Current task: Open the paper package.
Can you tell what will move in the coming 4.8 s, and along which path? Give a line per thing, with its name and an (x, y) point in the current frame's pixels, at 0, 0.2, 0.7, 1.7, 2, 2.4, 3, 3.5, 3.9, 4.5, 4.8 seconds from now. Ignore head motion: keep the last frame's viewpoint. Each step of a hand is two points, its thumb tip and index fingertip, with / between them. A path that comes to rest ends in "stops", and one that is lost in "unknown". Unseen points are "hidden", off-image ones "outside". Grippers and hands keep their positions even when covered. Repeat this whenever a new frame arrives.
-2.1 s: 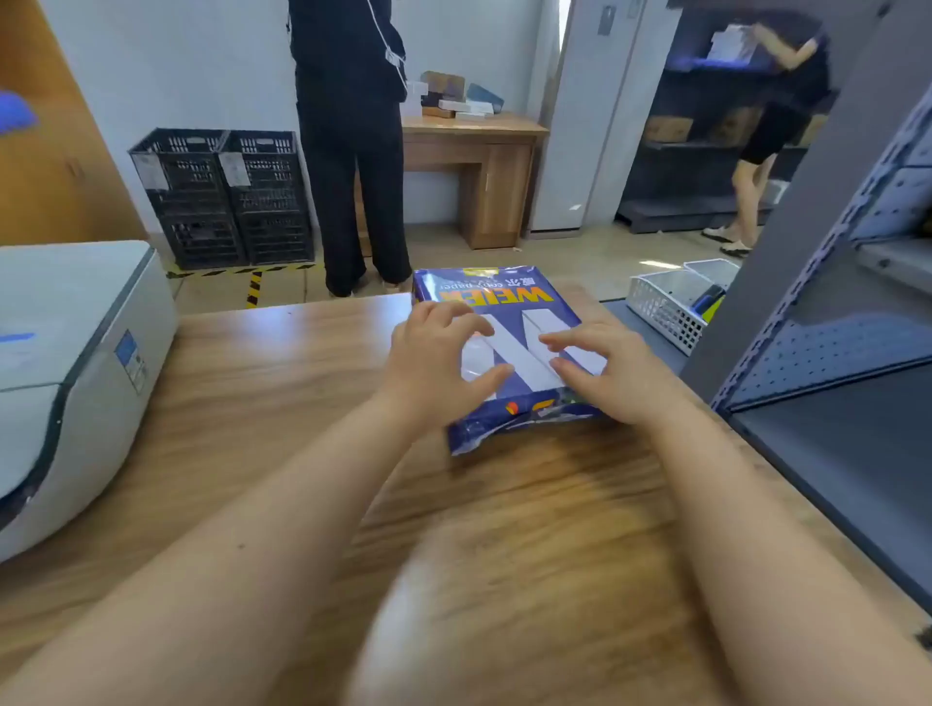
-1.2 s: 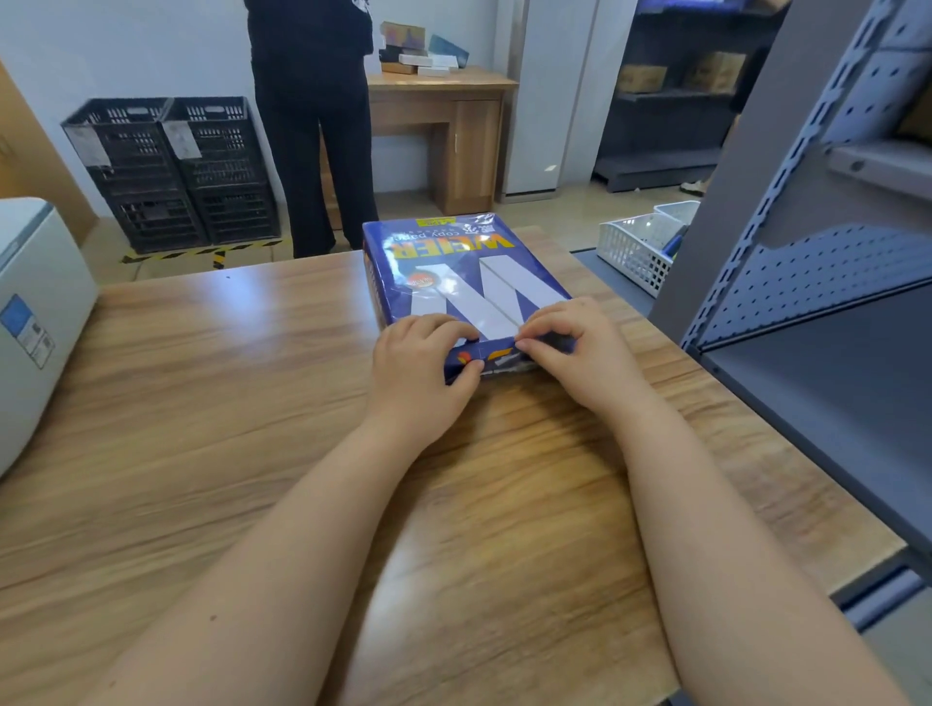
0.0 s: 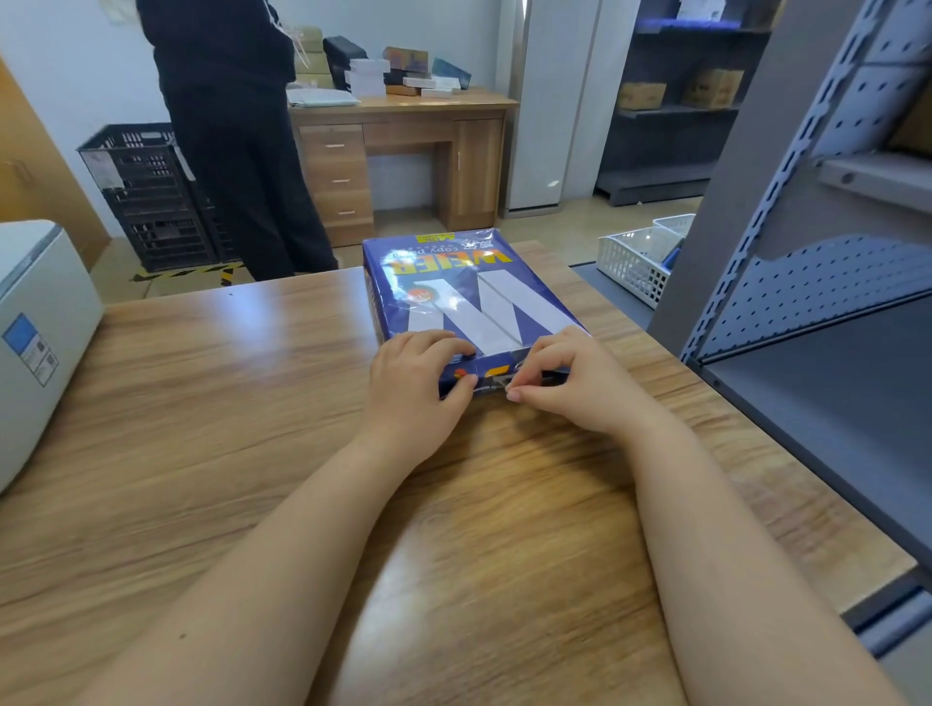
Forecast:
left hand: (469, 376)/(469, 356) (467, 373)/(469, 352) (463, 360)/(455, 336) (439, 351)/(455, 346) (435, 350)/(454, 348) (444, 359)/(476, 359) (461, 357)/(466, 345) (463, 345)/(463, 341) stops
right hand: (503, 395)/(504, 392) (509, 403)/(512, 401) (542, 345)/(544, 348) (534, 347)/(515, 347) (530, 352)/(504, 355) (507, 349)/(500, 350) (503, 355)/(501, 356) (499, 348)/(495, 347) (496, 348)/(496, 346) (503, 342)/(501, 343) (498, 349)/(497, 354)

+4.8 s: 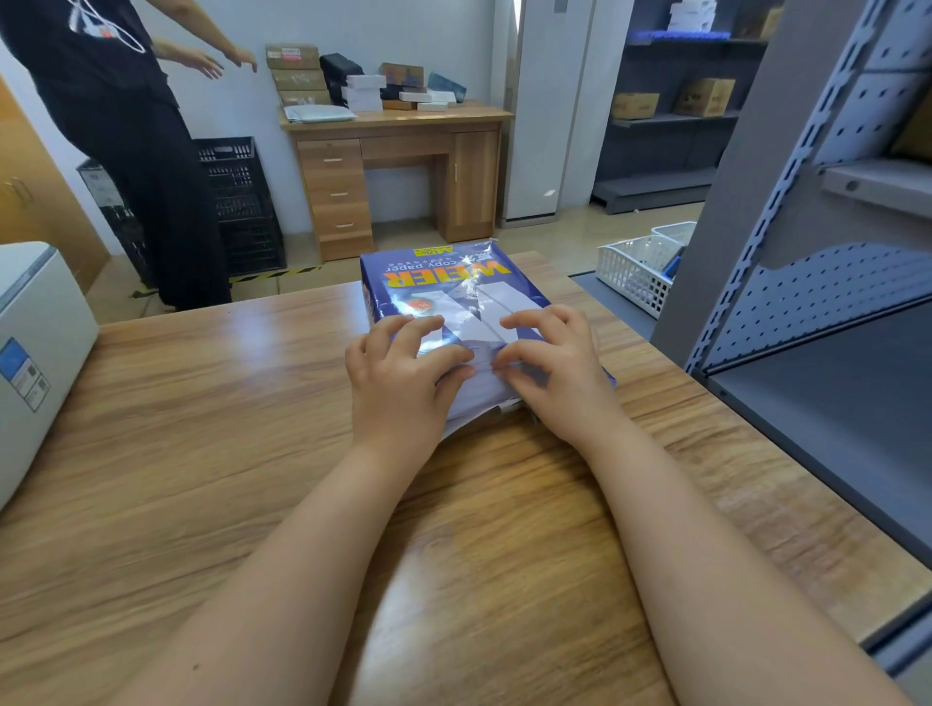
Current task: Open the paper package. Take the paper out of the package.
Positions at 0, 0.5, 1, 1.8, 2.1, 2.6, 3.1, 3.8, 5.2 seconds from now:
blue paper package: (459, 307) (458, 308) (457, 310) (460, 309) (458, 310) (460, 311) (464, 318) stops
stack of white paper: (484, 384) (484, 385) (483, 385) (488, 384) (488, 382) (487, 387) (509, 404) (556, 448) (544, 450)
left hand: (468, 363)/(462, 357) (465, 357)/(463, 359) (465, 368)/(463, 366) (465, 381)/(462, 377) (466, 369)/(457, 382) (457, 379)/(449, 386) (481, 418)/(469, 430) (510, 489)/(495, 499) (440, 488)/(447, 453)
right hand: (499, 365)/(499, 369) (504, 359)/(504, 358) (524, 360)/(508, 351) (529, 364)/(513, 357) (514, 377)/(518, 366) (527, 366)/(530, 370) (550, 398)/(554, 404) (634, 424)/(616, 395) (637, 425)/(628, 406)

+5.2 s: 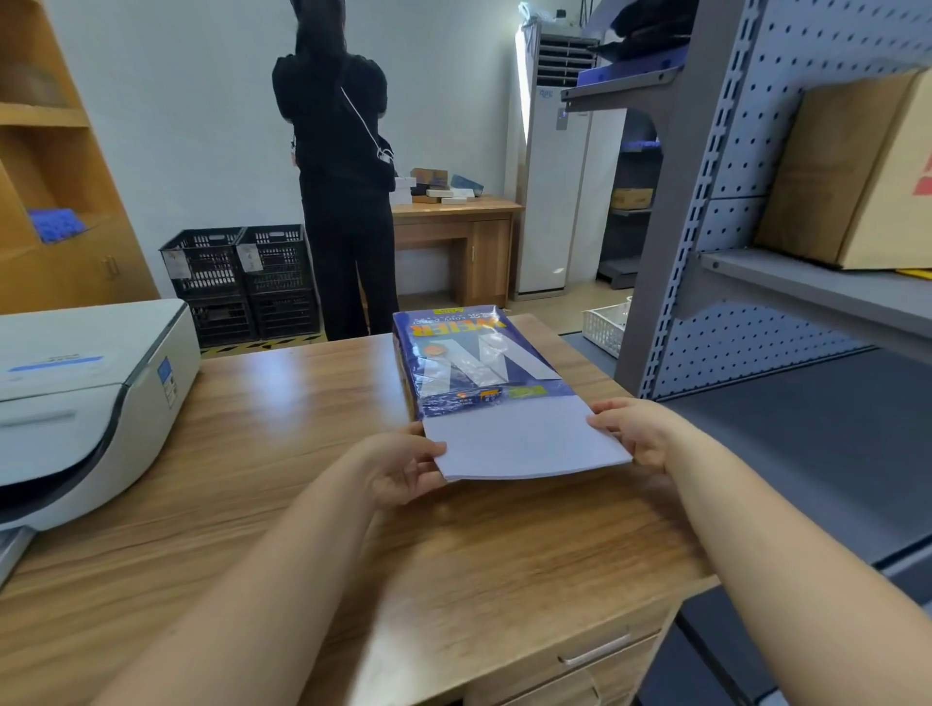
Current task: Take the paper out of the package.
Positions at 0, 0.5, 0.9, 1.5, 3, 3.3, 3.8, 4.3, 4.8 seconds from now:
stack of white paper: (517, 435) (517, 433) (517, 440) (521, 448) (528, 476) (528, 483) (523, 499) (521, 532) (506, 552)
left hand: (445, 456)/(451, 438) (441, 463)/(452, 447) (443, 477)/(452, 455) (448, 497)/(455, 476) (443, 541)/(449, 508) (436, 546)/(442, 510) (420, 566)/(433, 528) (407, 592)/(421, 554) (376, 611)/(397, 577)
right hand: (587, 425)/(583, 414) (594, 431)/(589, 418) (597, 445)/(590, 435) (608, 462)/(601, 448) (629, 507)/(625, 486) (634, 515)/(628, 493) (642, 545)/(636, 517) (660, 588)/(654, 552) (657, 605)/(653, 571)

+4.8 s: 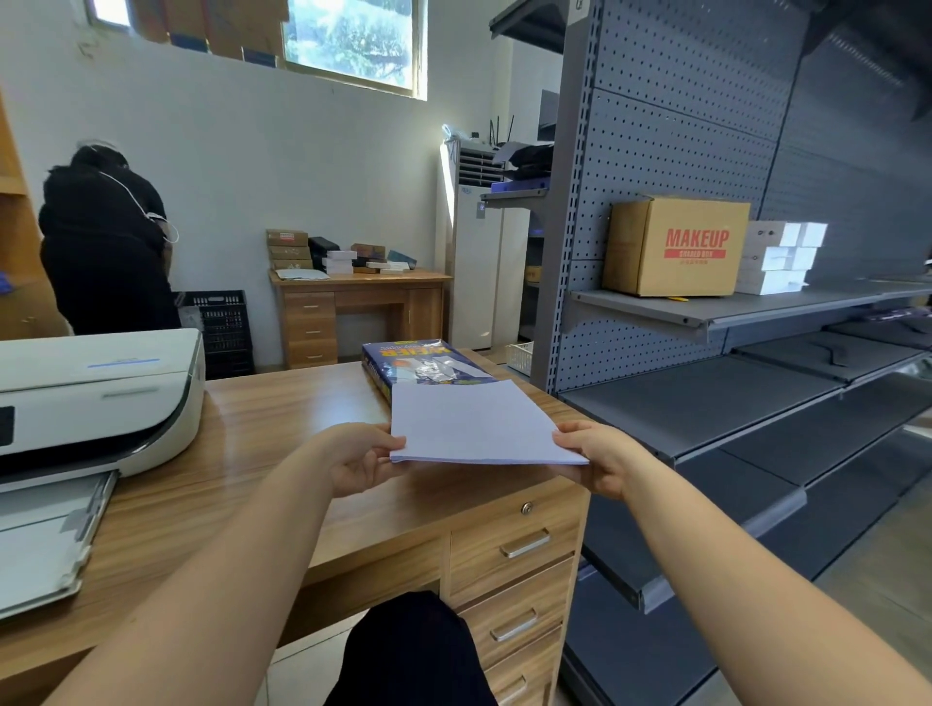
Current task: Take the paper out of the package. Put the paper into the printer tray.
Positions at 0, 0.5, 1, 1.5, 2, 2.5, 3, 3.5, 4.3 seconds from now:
stack of white paper: (472, 422) (429, 411) (388, 399) (341, 380) (268, 394) (164, 426) (1, 486) outside outside
left hand: (406, 451)/(414, 442) (355, 441)/(365, 432) (316, 429)/(324, 418) (267, 411)/(278, 398) (179, 432)/(195, 417) (36, 484)/(52, 466) outside outside outside
right hand: (548, 441)/(547, 433) (506, 425)/(508, 416) (463, 412)/(464, 403) (417, 393)/(416, 383) (349, 400)/(345, 392) (268, 431)/(263, 422) (140, 480)/(141, 467) (42, 578)/(61, 548) (7, 648)/(22, 620)

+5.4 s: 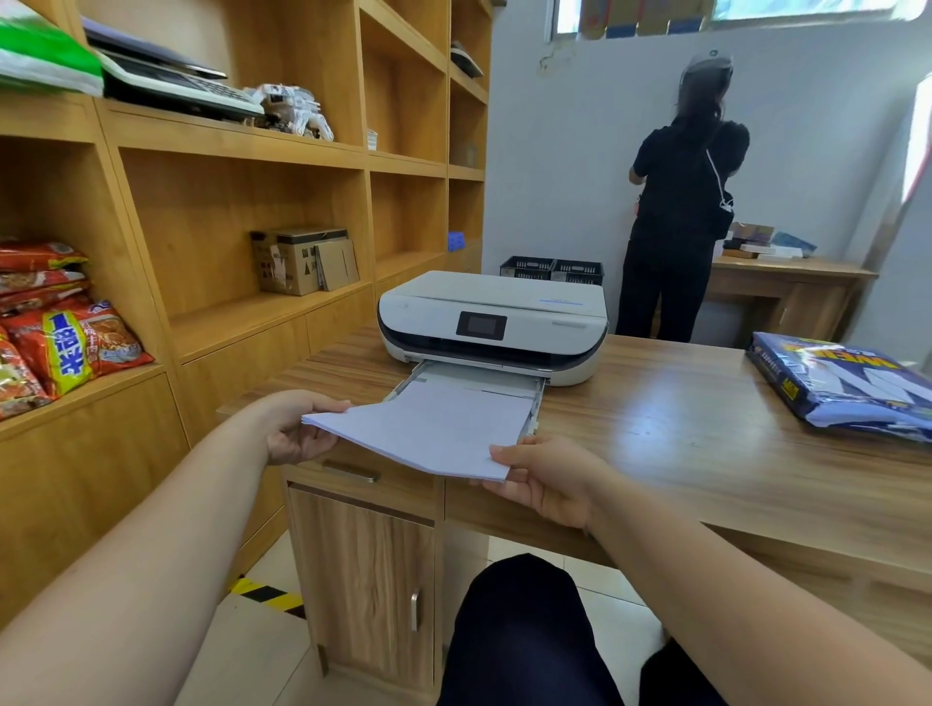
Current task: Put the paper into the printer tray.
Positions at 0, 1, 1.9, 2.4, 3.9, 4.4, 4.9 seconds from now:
stack of white paper: (433, 425) (451, 423) (460, 406) (468, 393) (476, 379) (475, 379) (472, 387)
left hand: (353, 414)/(354, 420) (371, 421)/(369, 431) (374, 421)/(377, 425) (386, 400)/(387, 404) (400, 382)/(407, 380) (405, 384)/(410, 385) (404, 395)/(411, 394)
right hand: (487, 459)/(486, 452) (499, 481)/(495, 466) (504, 455)/(506, 445) (514, 435)/(517, 422) (521, 410)/(516, 395) (518, 406)/(521, 399) (485, 419)/(485, 416)

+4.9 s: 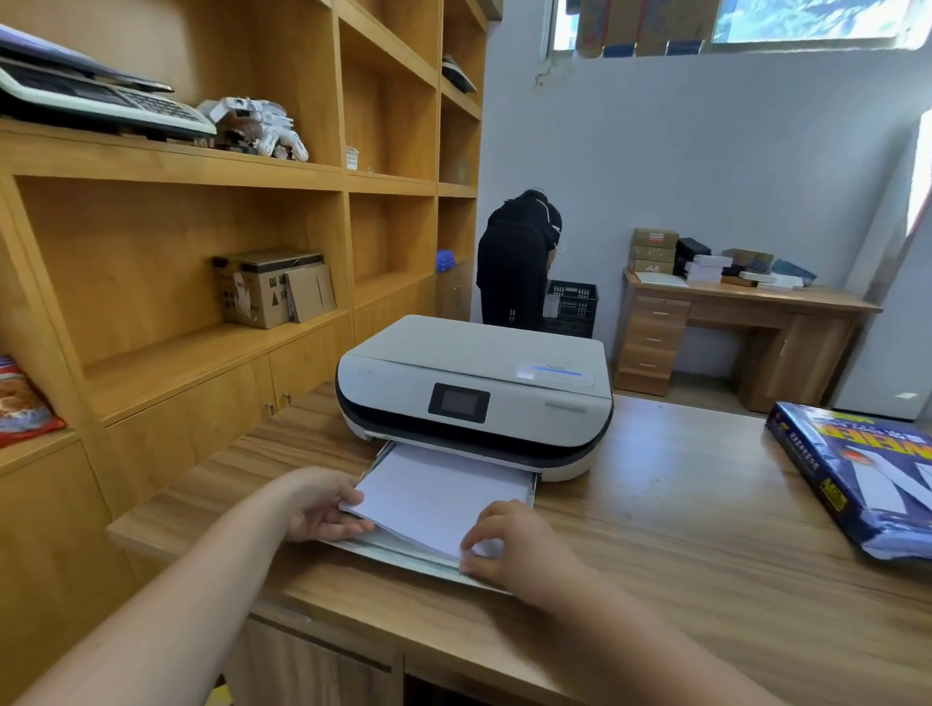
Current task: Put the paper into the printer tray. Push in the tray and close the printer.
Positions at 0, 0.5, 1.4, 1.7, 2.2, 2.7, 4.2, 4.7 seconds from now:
stack of white paper: (443, 499) (436, 500) (439, 497) (439, 497) (439, 497) (439, 497) (478, 461) hidden
printer paper tray: (433, 524) (433, 524) (433, 524) (433, 524) (433, 524) (433, 519) (473, 468) (477, 460)
left hand: (356, 506)/(367, 499) (342, 460)/(345, 468) (343, 440)/(377, 445) (343, 444)/(380, 447) (401, 490)/(414, 454) (427, 576)/(441, 475) (465, 472)/(461, 409) (471, 457)/(457, 397)
right hand: (456, 557)/(457, 546) (467, 546)/(467, 531) (567, 512)/(549, 462) (559, 511)/(541, 457) (468, 542)/(461, 490) (452, 583)/(439, 499) (490, 479)/(506, 424) (497, 465)/(508, 420)

